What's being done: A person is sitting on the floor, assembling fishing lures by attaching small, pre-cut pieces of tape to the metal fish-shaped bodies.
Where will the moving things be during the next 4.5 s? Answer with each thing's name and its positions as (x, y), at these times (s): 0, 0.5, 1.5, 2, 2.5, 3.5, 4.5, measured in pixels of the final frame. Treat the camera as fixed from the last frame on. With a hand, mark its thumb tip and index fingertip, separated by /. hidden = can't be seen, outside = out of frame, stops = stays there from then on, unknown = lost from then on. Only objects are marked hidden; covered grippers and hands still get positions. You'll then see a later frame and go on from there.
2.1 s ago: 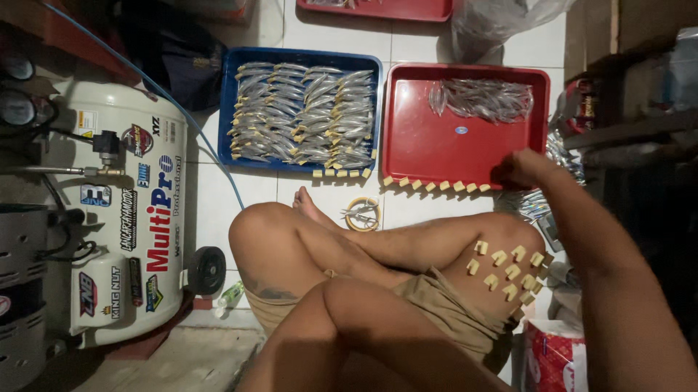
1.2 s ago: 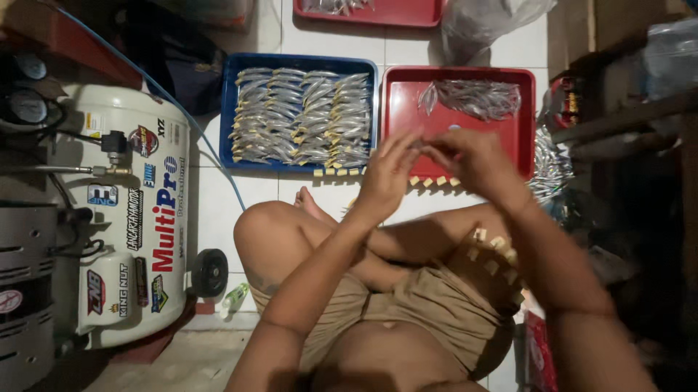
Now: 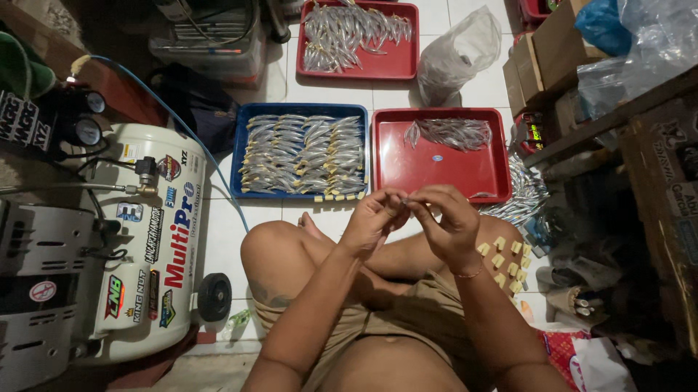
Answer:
silver fish-shaped lure: (404, 203) (406, 206) (370, 203) (370, 207) (373, 208) (405, 234) (401, 236)
small yellow tape piece: hidden hidden hidden (465, 205) (443, 178) (410, 201) (411, 205)
left hand: (399, 198)/(406, 198) (399, 199)/(409, 200) (369, 200)/(369, 195) (370, 203)/(371, 198) (375, 206)/(378, 198) (404, 216)/(418, 221) (404, 217)/(407, 223)
right hand: (408, 203)/(412, 198) (413, 209)/(417, 203) (463, 189)/(474, 191) (462, 213)/(469, 206) (445, 184)/(445, 175) (414, 201)/(414, 195) (411, 208)/(419, 205)

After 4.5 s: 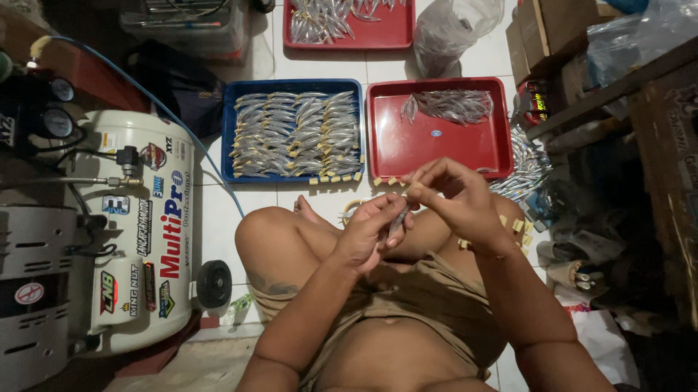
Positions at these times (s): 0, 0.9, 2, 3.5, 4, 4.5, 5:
silver fish-shaped lure: (398, 220) (392, 197) (395, 201) (394, 202) (396, 201) stops
left hand: (401, 200)/(404, 205) (396, 195)/(397, 184) (405, 206)/(401, 194) (408, 200)/(402, 188) (405, 203)/(405, 191) (408, 204)/(406, 195) (410, 202)/(410, 194)
right hand: (408, 191)/(417, 187) (416, 185)/(410, 189) (412, 181)/(418, 191) (413, 189)/(437, 169) (416, 188)/(444, 176) (407, 185)/(433, 165) (417, 180)/(431, 153)

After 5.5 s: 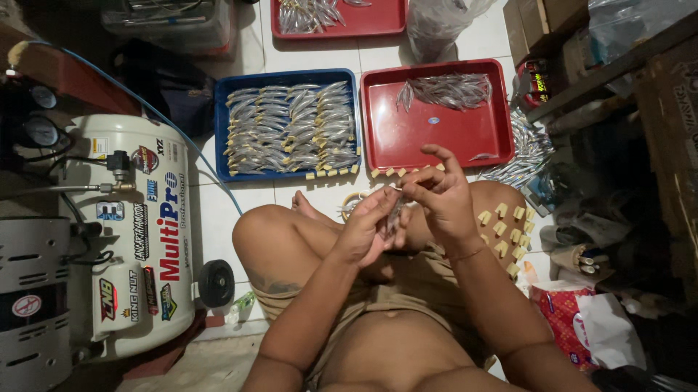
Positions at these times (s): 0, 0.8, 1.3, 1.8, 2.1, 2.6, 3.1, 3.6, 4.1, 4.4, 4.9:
silver fish-shaped lure: (394, 212) (389, 215) (391, 204) (391, 204) (397, 197) (242, 112) hidden hidden hidden hidden hidden
silver fish-shaped lure: (406, 97) (406, 97) (406, 97) (406, 97) (406, 97) (406, 97) (406, 97) (402, 95) (392, 129) (404, 173) (411, 191)
left hand: (393, 192)/(400, 200) (392, 196)/(408, 201) (387, 190)/(397, 189) (390, 184)/(395, 177) (385, 189)/(389, 187) (245, 118)/(243, 116) (226, 131)/(227, 131) (264, 128)/(262, 122) (390, 138)/(388, 117) (411, 175)/(417, 160) (418, 199)/(422, 183)
right hand: (404, 187)/(427, 147) (409, 184)/(418, 136) (424, 171)/(438, 155) (393, 217)/(402, 191) (404, 211)/(419, 184) (445, 134)/(452, 113) (429, 113)/(438, 108) (403, 103)/(412, 104) (399, 141)/(389, 140) (412, 183)/(442, 152) (419, 199)/(457, 189)

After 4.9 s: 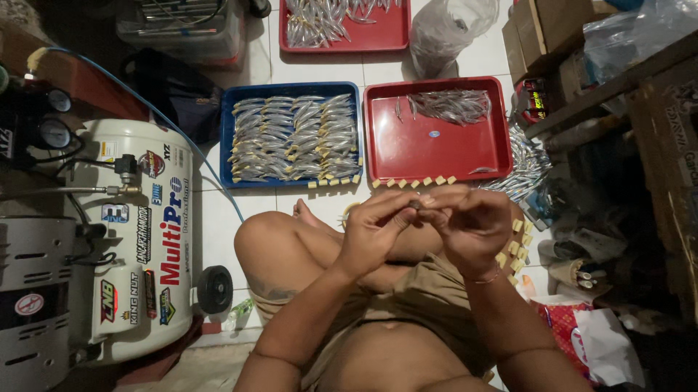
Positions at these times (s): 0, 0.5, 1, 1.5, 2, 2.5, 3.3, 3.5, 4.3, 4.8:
silver fish-shaped lure: (414, 205) (414, 198) (403, 192) (392, 197) (396, 207) (401, 198) (405, 224) (406, 225) (401, 226) (391, 198)
small yellow tape piece: (467, 225) (467, 225) (467, 225) (450, 222) (427, 218) (415, 195) (411, 192) (410, 194) (411, 194) (400, 181)
left hand: (420, 212)/(425, 197) (408, 207)/(414, 194) (401, 199)/(406, 189) (388, 196)/(394, 187) (395, 203)/(400, 194) (402, 205)/(405, 190) (402, 210)/(414, 209) (403, 211)/(415, 210) (403, 208)/(410, 210) (392, 197)/(393, 190)
right hand: (421, 212)/(459, 204) (463, 170)/(491, 157) (471, 191)/(486, 170) (467, 217)/(476, 200) (438, 225)/(431, 202) (419, 203)/(424, 187) (413, 188)/(416, 178) (409, 189)/(411, 180) (412, 200)/(428, 163) (408, 197)/(407, 193)

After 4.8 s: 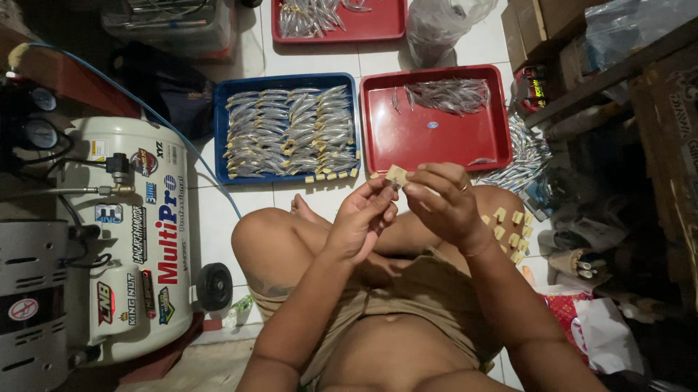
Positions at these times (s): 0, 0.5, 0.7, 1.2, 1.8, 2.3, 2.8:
left hand: (389, 192)/(390, 184) (397, 194)/(392, 186) (399, 194)/(392, 188) (398, 200)/(396, 194) (403, 203)/(399, 193) (394, 192)/(393, 182) (400, 193)/(393, 184)
right hand: (405, 192)/(404, 188) (408, 180)/(409, 175) (405, 176)/(408, 175) (407, 185)/(427, 153) (405, 184)/(426, 149) (395, 185)/(428, 150) (405, 181)/(431, 161)

